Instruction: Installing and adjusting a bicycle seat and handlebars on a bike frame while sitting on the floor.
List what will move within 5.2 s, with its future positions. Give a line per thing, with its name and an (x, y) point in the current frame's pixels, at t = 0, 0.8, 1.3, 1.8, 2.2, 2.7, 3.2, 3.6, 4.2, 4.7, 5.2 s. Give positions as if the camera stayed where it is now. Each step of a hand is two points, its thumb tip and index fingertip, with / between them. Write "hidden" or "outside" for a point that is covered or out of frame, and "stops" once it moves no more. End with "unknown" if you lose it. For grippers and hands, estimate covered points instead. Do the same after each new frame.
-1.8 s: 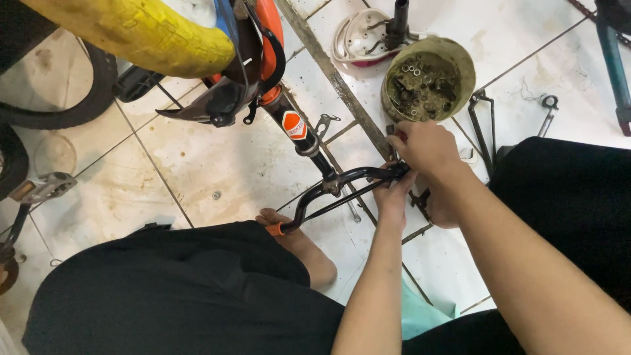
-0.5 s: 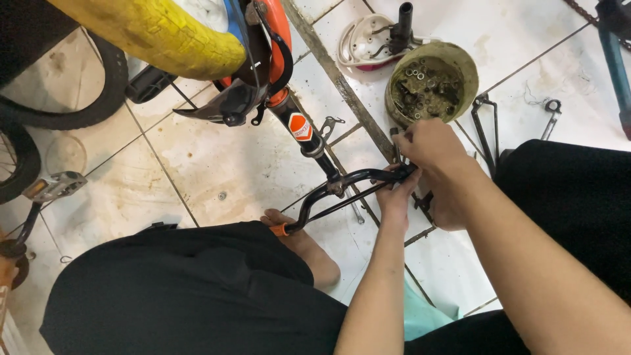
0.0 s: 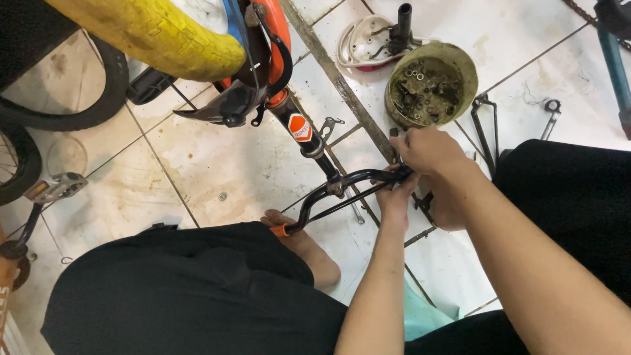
right hand: (396, 142)/(412, 149) (401, 138)/(408, 129) (403, 150)/(407, 145) (394, 146)/(406, 140) (395, 144)/(406, 149) (392, 150)/(397, 140) (396, 148)/(397, 142) (396, 148)/(396, 140) (394, 149)/(393, 144) (398, 148)/(401, 141) (401, 151)/(392, 140)

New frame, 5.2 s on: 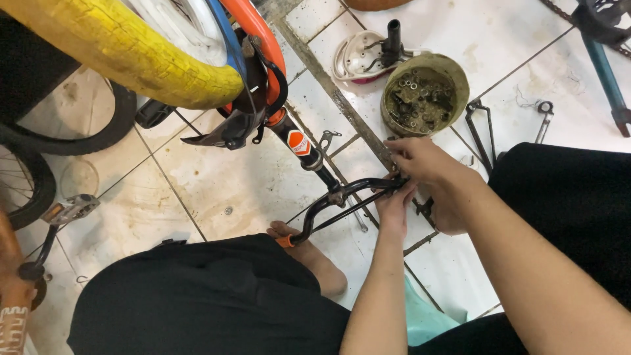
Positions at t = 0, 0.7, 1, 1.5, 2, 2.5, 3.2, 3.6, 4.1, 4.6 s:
right hand: (394, 159)/(386, 149) (392, 156)/(388, 150) (397, 156)/(389, 146) (384, 161)/(387, 154) (383, 161)/(383, 150) (389, 160)/(389, 150) (394, 159)/(394, 151) (394, 164)/(401, 155) (397, 160)/(393, 148) (392, 150)/(392, 141)

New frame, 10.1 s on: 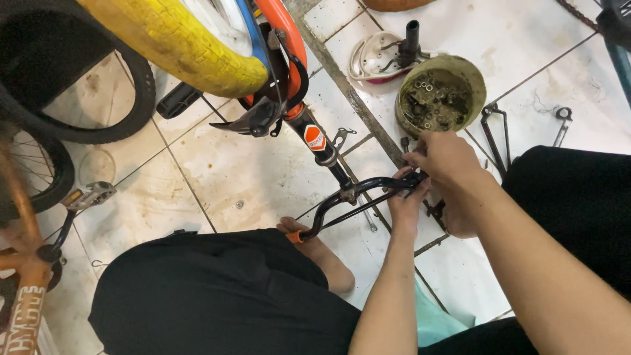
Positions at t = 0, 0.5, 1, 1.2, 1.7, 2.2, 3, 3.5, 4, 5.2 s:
right hand: (411, 158)/(420, 153) (412, 155)/(421, 150) (411, 157)/(411, 150) (409, 158)/(404, 143) (405, 159)/(419, 156) (400, 156)/(414, 154) (403, 158)/(415, 152) (411, 159)/(410, 144) (414, 154)/(424, 155) (404, 159)/(414, 155)

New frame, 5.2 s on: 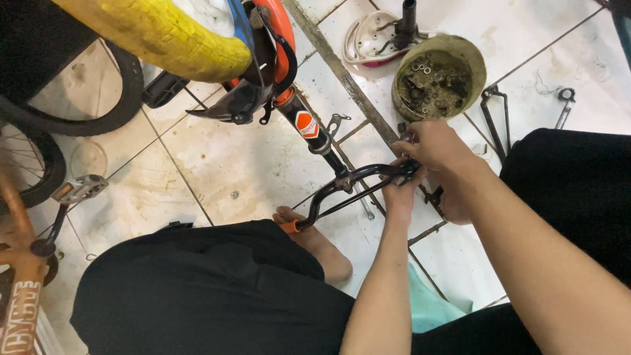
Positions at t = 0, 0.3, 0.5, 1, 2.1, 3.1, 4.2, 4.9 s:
left hand: (425, 167)/(408, 158) (399, 168)/(402, 161) (431, 169)/(412, 158) (428, 172)/(411, 162) (432, 169)/(410, 160) (432, 167)/(412, 158) (428, 165)/(409, 155) (430, 171)/(412, 163)
right hand: (398, 147)/(409, 143) (401, 149)/(397, 136) (406, 144)/(400, 131) (395, 147)/(394, 134) (403, 144)/(405, 130) (401, 150)/(406, 138) (410, 144)/(402, 139) (411, 145)/(415, 144)

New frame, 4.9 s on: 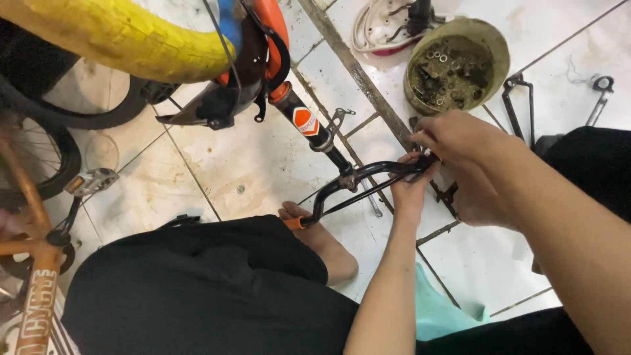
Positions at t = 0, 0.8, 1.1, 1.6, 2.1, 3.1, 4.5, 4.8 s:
small red-handled screwdriver: (427, 141) (417, 130) (418, 127) (416, 131) (406, 138) (411, 136) stops
right hand: (419, 138)/(424, 136) (401, 140)/(430, 132) (413, 128)/(409, 113) (405, 131)/(418, 130) (403, 121)/(403, 123) (406, 133)/(404, 125) (411, 134)/(412, 127) (399, 138)/(407, 132)

